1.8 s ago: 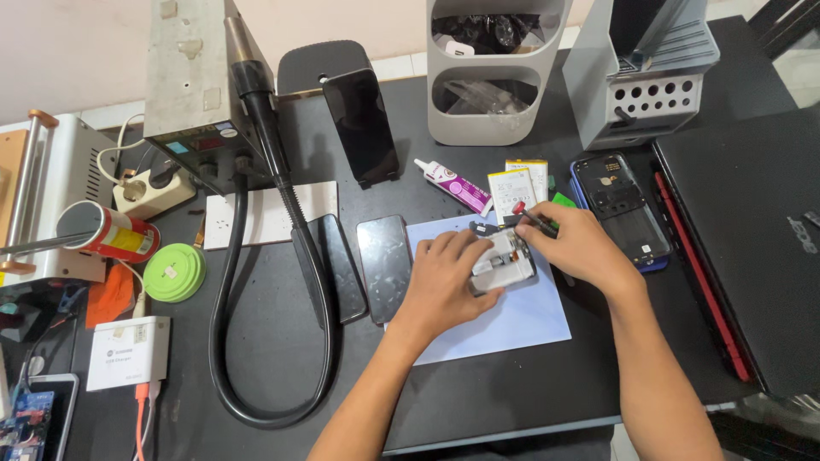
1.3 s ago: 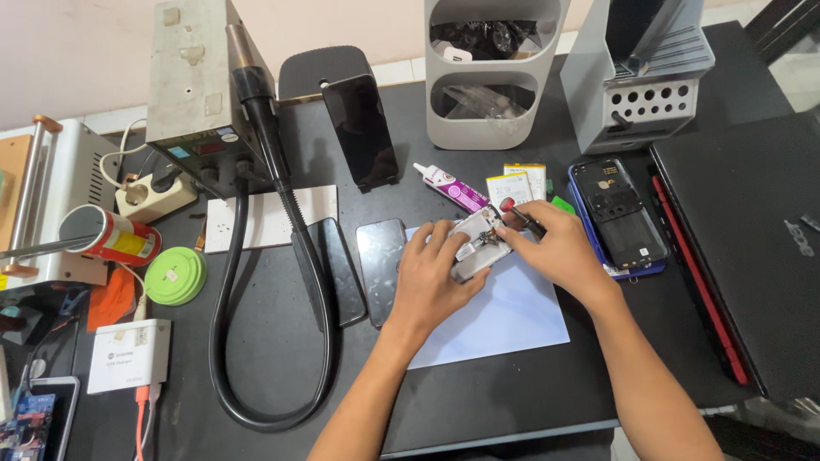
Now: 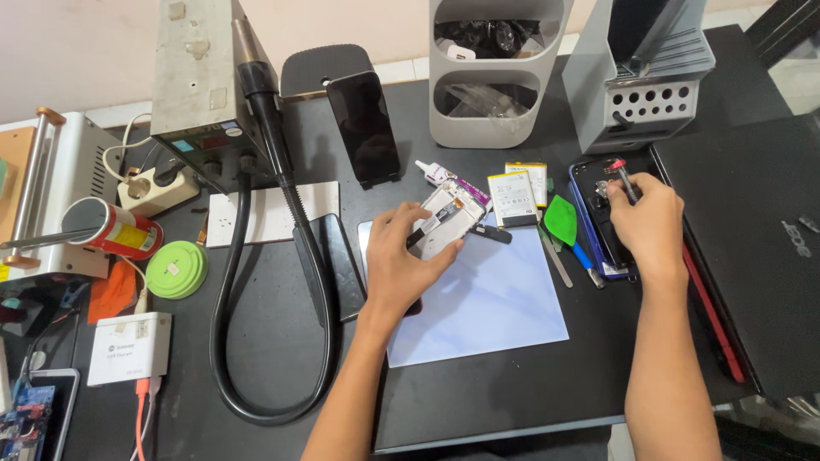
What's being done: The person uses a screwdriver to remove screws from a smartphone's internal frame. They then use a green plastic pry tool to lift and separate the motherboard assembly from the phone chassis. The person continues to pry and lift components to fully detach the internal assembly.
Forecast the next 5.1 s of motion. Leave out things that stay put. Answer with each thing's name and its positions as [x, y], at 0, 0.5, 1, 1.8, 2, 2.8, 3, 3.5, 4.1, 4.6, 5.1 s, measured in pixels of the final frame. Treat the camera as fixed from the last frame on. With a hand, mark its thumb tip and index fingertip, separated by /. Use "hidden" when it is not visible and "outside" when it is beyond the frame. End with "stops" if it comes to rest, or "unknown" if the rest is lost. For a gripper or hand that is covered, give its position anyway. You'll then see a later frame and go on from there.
smartphone chassis with screen: [438, 225] [443, 225] [438, 226] [437, 251] [454, 256] [480, 266] [473, 237] [463, 215] [455, 267] [460, 282] [458, 283]
red-capped screwdriver: [629, 187] [626, 188] [500, 236] [637, 185] [567, 206] [535, 214] [549, 205] [532, 214] [539, 226] [520, 238] [523, 230]
phone motherboard: hidden hidden hidden hidden hidden [446, 303] [430, 252] [422, 204] [437, 216] [469, 232] [475, 237]
left hand: [456, 245]/[428, 215] [464, 249]/[436, 220] [459, 245]/[430, 219] [439, 233]/[446, 221] [444, 231]/[474, 239] [472, 254]/[461, 228] [412, 214]/[422, 204] [435, 233]/[414, 179] [412, 222]/[433, 190] [443, 228]/[479, 215] [454, 232]/[486, 222]
right hand: [612, 187]/[617, 189] [606, 193]/[615, 196] [493, 245]/[500, 232] [613, 181]/[621, 184] [543, 202]/[545, 196] [525, 231]/[508, 209] [531, 222]/[521, 199] [524, 237]/[527, 209] [503, 231]/[508, 226] [486, 250]/[493, 226] [492, 242]/[492, 237]

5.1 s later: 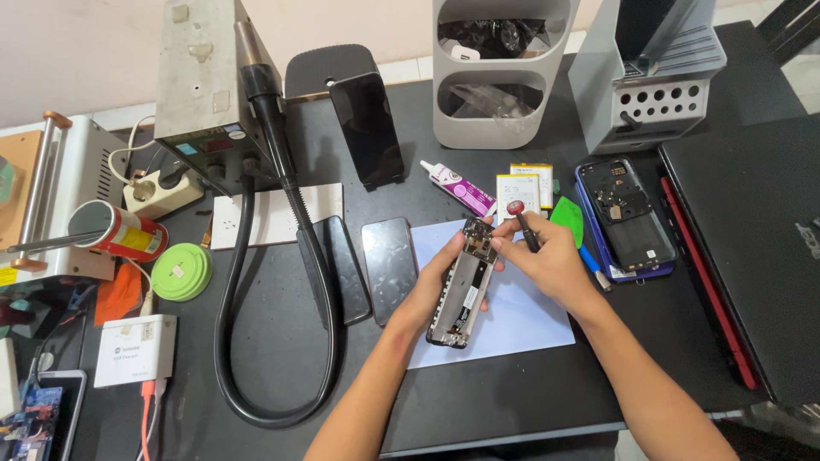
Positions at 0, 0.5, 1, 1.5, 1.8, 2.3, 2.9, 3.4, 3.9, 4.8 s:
smartphone chassis with screen: [463, 284] [466, 285] [463, 284] [459, 279] [421, 258] [416, 254] [422, 257] [424, 258] [441, 257] [457, 259]
red-capped screwdriver: [528, 232] [526, 228] [528, 231] [561, 211] [549, 218] [530, 236] [579, 199] [563, 218] [548, 221] [548, 221]
phone motherboard: [479, 239] [483, 243] [479, 239] [515, 211] [515, 223] [508, 250] [501, 258] stops
left hand: [458, 233]/[491, 223] [464, 235]/[496, 227] [455, 232]/[485, 220] [444, 228]/[482, 220] [386, 212]/[425, 188] [375, 212]/[410, 186] [388, 212]/[421, 187] [392, 213]/[426, 189] [415, 215]/[429, 189] [434, 227]/[427, 194]
right hand: [497, 243]/[497, 238] [497, 246]/[502, 242] [501, 249]/[507, 230] [524, 225]/[531, 216] [524, 232]/[531, 221] [515, 258]/[522, 239] [566, 207]/[580, 185] [555, 220]/[562, 213] [494, 243]/[497, 240] [468, 290]/[463, 243]

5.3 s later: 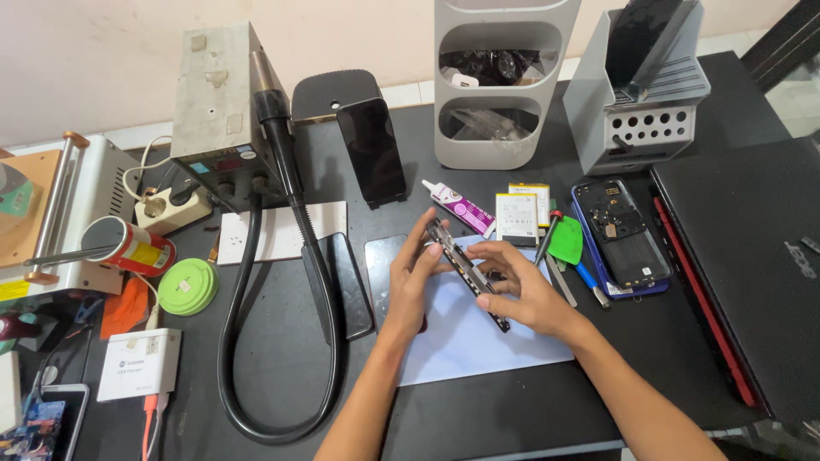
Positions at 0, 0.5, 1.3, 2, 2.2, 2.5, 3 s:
left hand: [435, 247]/[433, 212] [438, 253]/[422, 215] [434, 263]/[432, 231] [431, 260]/[426, 229] [432, 257]/[424, 227] [437, 256]/[428, 231] [429, 261]/[426, 239]

